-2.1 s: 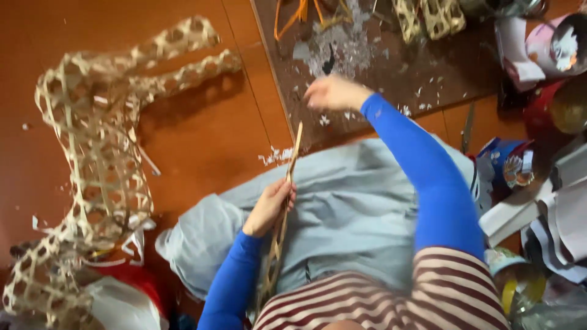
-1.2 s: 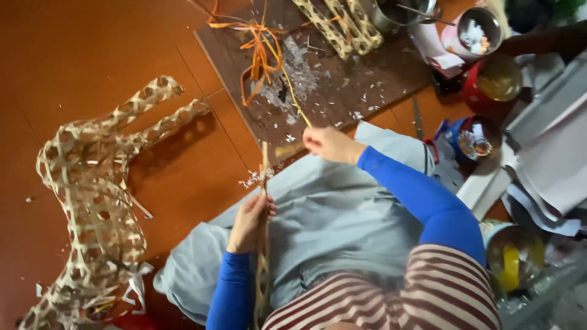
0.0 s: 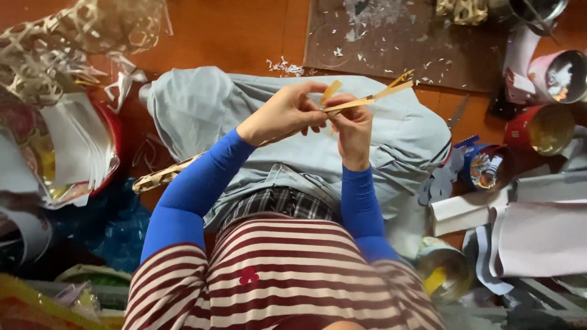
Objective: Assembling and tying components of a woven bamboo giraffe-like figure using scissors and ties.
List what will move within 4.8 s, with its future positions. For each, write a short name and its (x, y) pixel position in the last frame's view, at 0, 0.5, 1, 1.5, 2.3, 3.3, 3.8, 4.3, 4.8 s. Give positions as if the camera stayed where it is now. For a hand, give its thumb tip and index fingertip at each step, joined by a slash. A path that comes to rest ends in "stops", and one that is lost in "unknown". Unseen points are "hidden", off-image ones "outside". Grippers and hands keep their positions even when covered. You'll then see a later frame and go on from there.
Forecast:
narrow woven bamboo piece: (266, 139) (242, 127) (208, 128) (236, 98) (214, 107) (270, 153) (284, 137) (283, 140) (281, 142)
yellow tie strip: (338, 92) (371, 99) (373, 102) (382, 98) (364, 97) (371, 91) (399, 98) (390, 103) (389, 105)
left hand: (324, 117)/(330, 88) (314, 90)/(317, 84) (309, 111)/(310, 111) (300, 118)/(303, 115) (296, 91)/(295, 91) (301, 111)/(297, 105) (296, 109)/(296, 105) (289, 101)/(287, 102) (289, 107)/(283, 103)
right hand: (330, 107)/(330, 102) (323, 117)/(322, 114) (317, 96)/(314, 96) (310, 96)/(311, 96) (303, 91)/(299, 86) (301, 102)/(302, 97) (311, 103)/(301, 94) (303, 110)/(308, 109) (307, 112)/(307, 104)

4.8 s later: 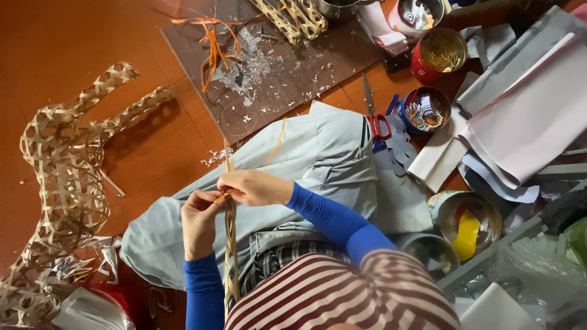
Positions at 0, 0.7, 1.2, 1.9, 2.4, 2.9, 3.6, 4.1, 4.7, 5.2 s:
yellow tie strip: (274, 149) (271, 148) (265, 150) (260, 155) (265, 155) (263, 152) (264, 151) (272, 155) (268, 156) (275, 157)
left hand: (220, 200)/(213, 200) (221, 196)/(218, 195) (212, 202)/(214, 199) (199, 193)/(203, 204) (223, 189)/(222, 193) (224, 194)/(222, 190) (230, 193)/(223, 194) (218, 187)/(219, 185) (216, 187)/(219, 185) (225, 196)/(209, 170)
right hand: (230, 196)/(225, 191) (228, 195)/(223, 188) (224, 199)/(223, 193) (224, 187)/(225, 190) (227, 199)/(227, 193) (230, 193)/(230, 191) (237, 175)/(223, 175) (234, 191)/(230, 185) (230, 193)/(224, 189) (231, 195)/(229, 190)

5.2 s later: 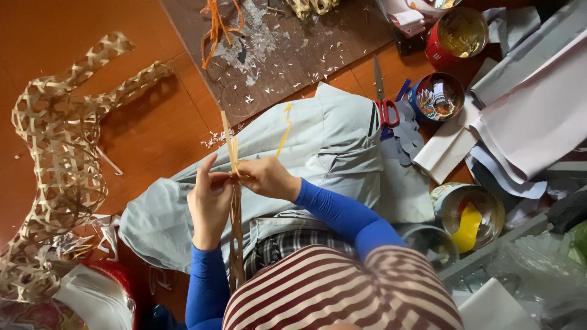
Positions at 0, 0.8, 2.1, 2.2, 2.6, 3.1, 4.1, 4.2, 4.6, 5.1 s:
narrow woven bamboo piece: (236, 206) (227, 207) (221, 199) (217, 198) (229, 196) (225, 203) (247, 213) stops
yellow tie strip: (283, 142) (277, 142) (308, 118) (280, 123) (284, 123) (288, 141) (304, 134) stops
red-handled scissors: (383, 102) (383, 102) (398, 86) (410, 76) (302, 196) (289, 203) (276, 190) (277, 190) (277, 189) (284, 189)
left hand: (231, 181)/(215, 155) (217, 179)/(216, 180) (223, 164)/(232, 155) (218, 161)/(227, 149) (234, 158)/(243, 145) (228, 165)/(235, 152) (262, 175)/(276, 176) (262, 175)/(276, 175) (262, 176)/(276, 177) (265, 178)/(272, 189)
right hand: (237, 180)/(235, 175) (241, 170)/(233, 168) (392, 94)/(409, 75) (392, 93)/(411, 68) (317, 200)/(293, 212) (304, 193)/(283, 217) (294, 174)/(265, 203) (295, 173)/(267, 202) (294, 172)/(265, 202) (296, 175)/(271, 200)

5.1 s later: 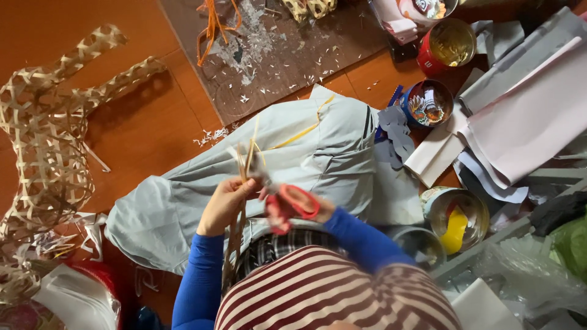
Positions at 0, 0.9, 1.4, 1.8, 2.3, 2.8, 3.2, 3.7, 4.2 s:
narrow woven bamboo piece: (237, 220) (231, 218) (216, 208) (222, 223) (223, 215) (216, 224) (240, 220) (240, 185) (189, 258)
yellow tie strip: (293, 138) (293, 138) (294, 149) (280, 177) (279, 170) (287, 156) (287, 155) (287, 155) (277, 144)
red-handled scissors: (275, 192) (370, 106) (379, 136) stops
left hand: (255, 182)/(262, 193) (239, 181)/(253, 189) (215, 167)/(230, 174) (214, 159)/(224, 161) (212, 168)/(224, 164) (213, 187)/(215, 172) (242, 194)/(243, 171) (239, 189)/(241, 174) (245, 199)/(246, 195)
right hand: (287, 178)/(262, 204) (381, 104)/(381, 98) (260, 180)/(256, 185) (238, 235)/(238, 240) (231, 234)/(231, 237) (257, 174)/(255, 177) (251, 183)/(247, 184) (253, 187)/(251, 187) (243, 189)/(242, 189)

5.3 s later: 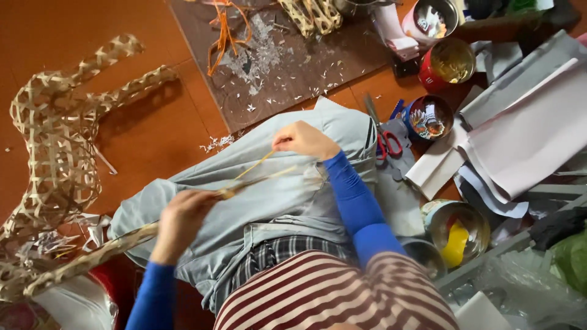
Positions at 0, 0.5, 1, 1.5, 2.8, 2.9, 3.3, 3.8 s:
narrow woven bamboo piece: (151, 231) (205, 221) (217, 219) (229, 213) (241, 212) stops
yellow tie strip: (259, 162) (279, 156) (276, 153) (290, 151) (283, 158) stops
left hand: (213, 201)/(213, 194) (206, 195)/(214, 194) (215, 190)/(222, 192) (226, 184)/(232, 180) (250, 188)/(249, 186) (248, 185)/(245, 188) (238, 181)/(244, 180) (236, 186)/(240, 183)
right hand: (278, 150)/(276, 148) (227, 194)/(217, 177) (231, 202)/(225, 199) (242, 189)/(238, 183) (242, 180)/(242, 178) (241, 182)/(242, 180) (244, 182)/(240, 176) (243, 187)/(240, 181)

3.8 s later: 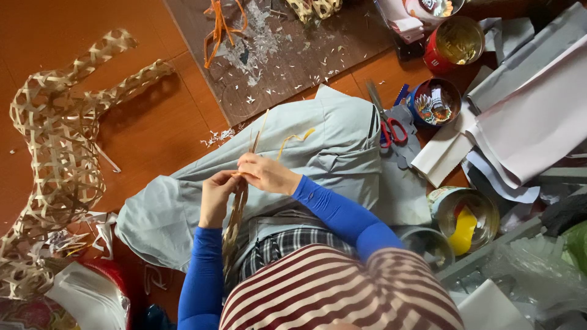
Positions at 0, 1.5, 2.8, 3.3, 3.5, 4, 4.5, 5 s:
narrow woven bamboo piece: (238, 202) (239, 204) (237, 196) (225, 200) (223, 196) (228, 201) stops
yellow tie strip: (283, 147) (283, 146) (247, 163) (245, 161) (244, 150) (266, 138) (263, 139) (260, 142)
left hand: (237, 177)/(241, 174) (238, 174)/(237, 177) (233, 168)/(235, 172) (229, 173)/(228, 170) (225, 172)/(224, 169) (226, 172)/(226, 168) (231, 175)/(217, 156) (227, 174)/(220, 161)
right hand: (243, 178)/(239, 172) (249, 173)/(247, 170) (253, 165)/(252, 163) (253, 168)/(248, 158) (263, 145)/(254, 133) (241, 175)/(233, 170) (236, 176)/(228, 168) (236, 178)/(230, 175)

